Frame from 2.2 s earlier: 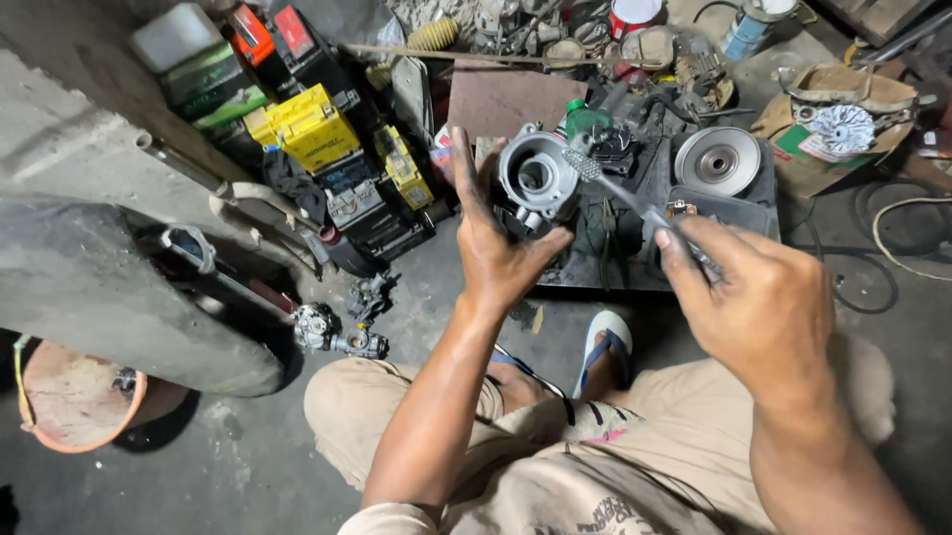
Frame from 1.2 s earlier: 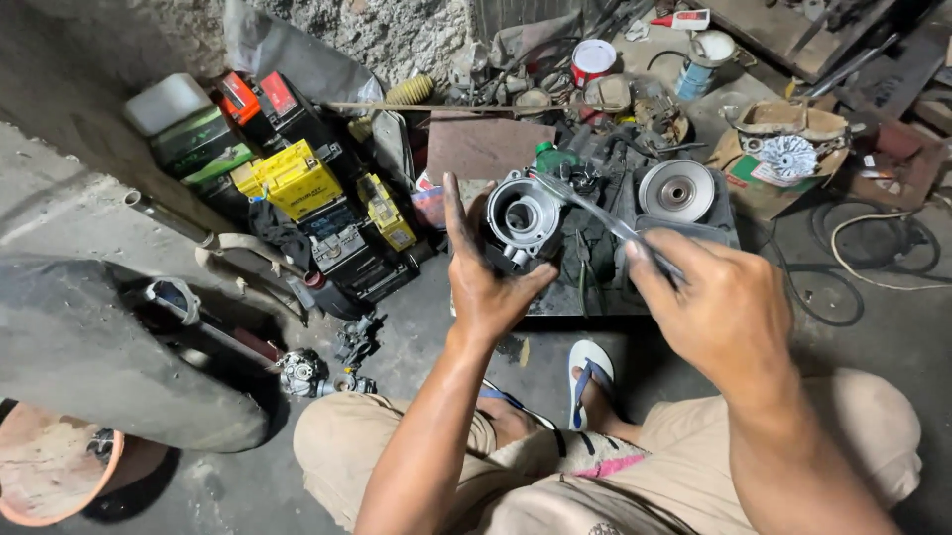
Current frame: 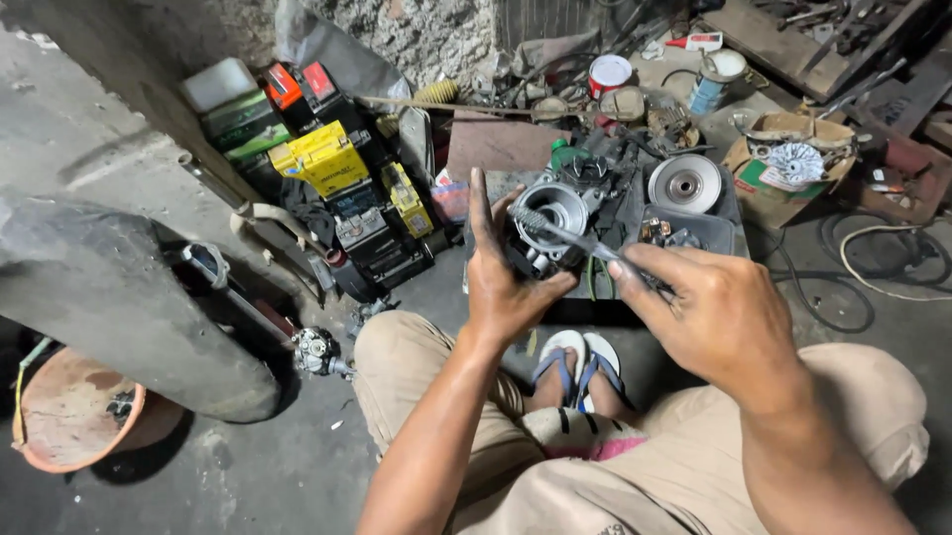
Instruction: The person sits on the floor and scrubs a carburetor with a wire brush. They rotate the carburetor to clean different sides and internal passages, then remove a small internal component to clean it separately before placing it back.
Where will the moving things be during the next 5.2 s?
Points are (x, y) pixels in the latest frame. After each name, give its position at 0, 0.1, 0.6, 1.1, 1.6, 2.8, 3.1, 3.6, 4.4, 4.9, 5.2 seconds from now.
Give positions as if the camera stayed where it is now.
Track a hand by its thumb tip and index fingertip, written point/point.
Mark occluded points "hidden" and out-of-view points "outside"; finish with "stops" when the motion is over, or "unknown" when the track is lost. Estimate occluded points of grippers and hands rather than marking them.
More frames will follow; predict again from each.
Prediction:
silver carburetor body: (549, 224) (550, 224) (561, 235) (562, 228) (565, 212) (549, 209) (554, 219) stops
gray toothbrush-style brush: (589, 248) (600, 264) (643, 237) (660, 273) (628, 257) (611, 263) (607, 215) (609, 269) (646, 266) (639, 243) (637, 238)
left hand: (572, 277)/(472, 179) (573, 274)/(472, 180) (593, 280)/(482, 189) (591, 277)/(483, 189) (588, 262)/(490, 170) (575, 259)/(478, 175) (586, 264)/(480, 179) (580, 265)/(481, 180) (575, 263)/(480, 179) (570, 270)/(480, 186) (573, 267)/(484, 187)
right hand: (625, 280)/(634, 254) (639, 295)/(648, 266) (675, 269)/(688, 245) (690, 305)/(703, 276) (665, 286)/(672, 262) (645, 289)/(653, 271) (639, 246)/(648, 226) (642, 297)/(650, 279) (674, 292)/(681, 270) (668, 274)/(676, 243) (670, 275)/(674, 248)

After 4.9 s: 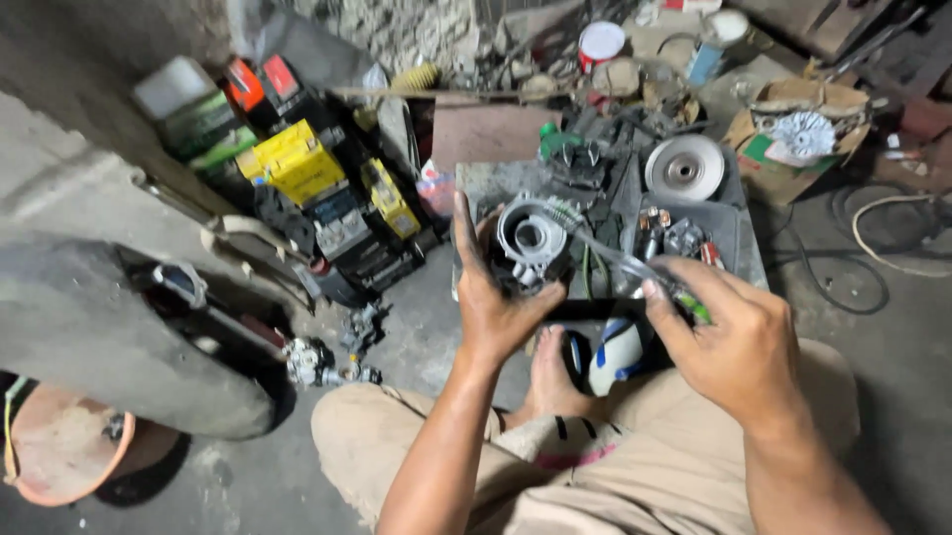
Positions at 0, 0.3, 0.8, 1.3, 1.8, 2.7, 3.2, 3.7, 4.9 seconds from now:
silver carburetor body: (531, 239) (532, 239) (553, 255) (540, 249) (550, 260) (530, 250) (542, 252) (524, 242) (536, 244)
gray toothbrush-style brush: (625, 260) (622, 255) (625, 258) (633, 309) (640, 266) (641, 274) (590, 272) (644, 270) (634, 250)
left hand: (554, 287)/(453, 203) (557, 284)/(457, 206) (574, 304)/(480, 216) (564, 296)/(461, 218) (571, 306)/(471, 224) (558, 296)/(449, 221) (574, 296)/(465, 221) (556, 289)/(443, 216) (567, 289)/(452, 215)
right hand: (656, 293)/(664, 259) (659, 294)/(662, 264) (662, 296)/(665, 271) (675, 343)/(677, 314) (677, 309)/(679, 279) (677, 309)/(682, 282) (630, 301)/(632, 273) (683, 306)/(684, 280) (673, 288)/(677, 263)

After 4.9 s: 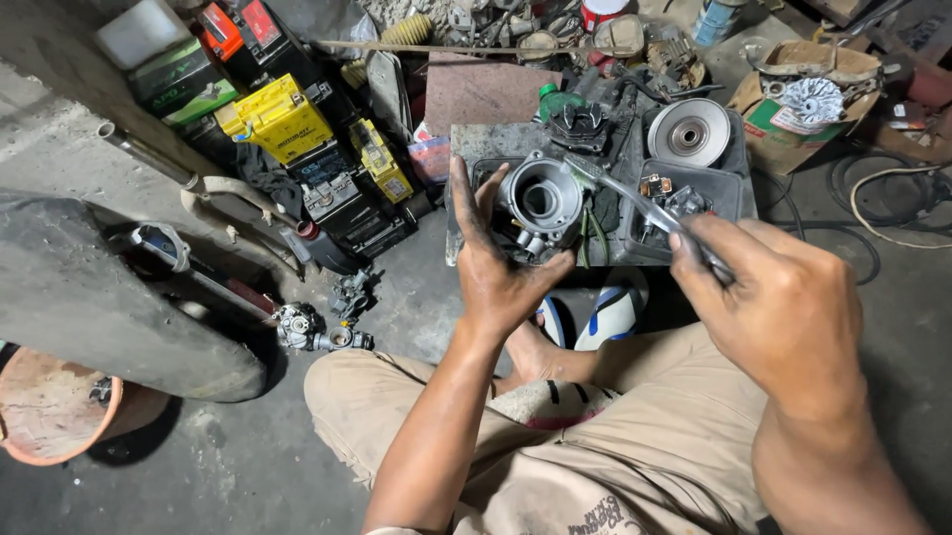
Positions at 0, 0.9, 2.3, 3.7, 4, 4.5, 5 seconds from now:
gray toothbrush-style brush: (649, 210) (659, 228) (646, 239) (617, 252) (654, 230) (616, 208) (638, 216)
left hand: (574, 252)/(454, 170) (559, 253)/(442, 169) (556, 256)/(439, 175) (561, 250)/(444, 168) (561, 249)/(443, 169) (571, 259)/(453, 176) (555, 252)/(438, 172)
right hand: (689, 250)/(694, 222) (698, 264)/(705, 234) (689, 275)/(694, 247) (669, 291)/(672, 252) (695, 265)/(707, 239) (658, 241)/(661, 218) (678, 256)/(683, 227)

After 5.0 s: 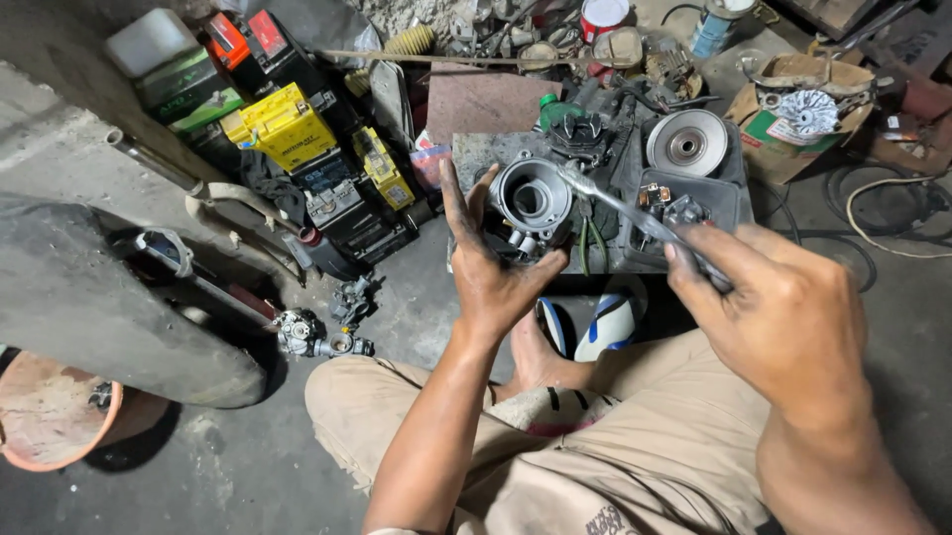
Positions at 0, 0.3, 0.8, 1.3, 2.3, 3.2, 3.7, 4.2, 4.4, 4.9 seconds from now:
silver carburetor body: (531, 205) (534, 200) (549, 203) (527, 206) (545, 205) (559, 225) (550, 200) (559, 168) (566, 163) (555, 162)
gray toothbrush-style brush: (643, 220) (648, 266) (599, 224) (634, 265) (649, 274) (622, 270) (655, 233) (672, 180) (644, 183) (709, 155)
left hand: (559, 255)/(444, 174) (559, 251)/(446, 168) (575, 257)/(460, 169) (552, 255)/(440, 173) (577, 260)/(456, 176) (590, 273)/(472, 189) (579, 246)/(461, 163) (582, 217)/(472, 126) (585, 215)/(482, 130) (575, 218)/(468, 114)
right hand: (683, 259)/(688, 231) (689, 304)/(696, 277) (639, 261)/(644, 233) (675, 301)/(680, 279) (698, 314)/(704, 282) (661, 308)/(664, 279) (695, 274)/(702, 245) (729, 210)/(737, 182) (698, 220)/(709, 191) (762, 180)/(769, 142)

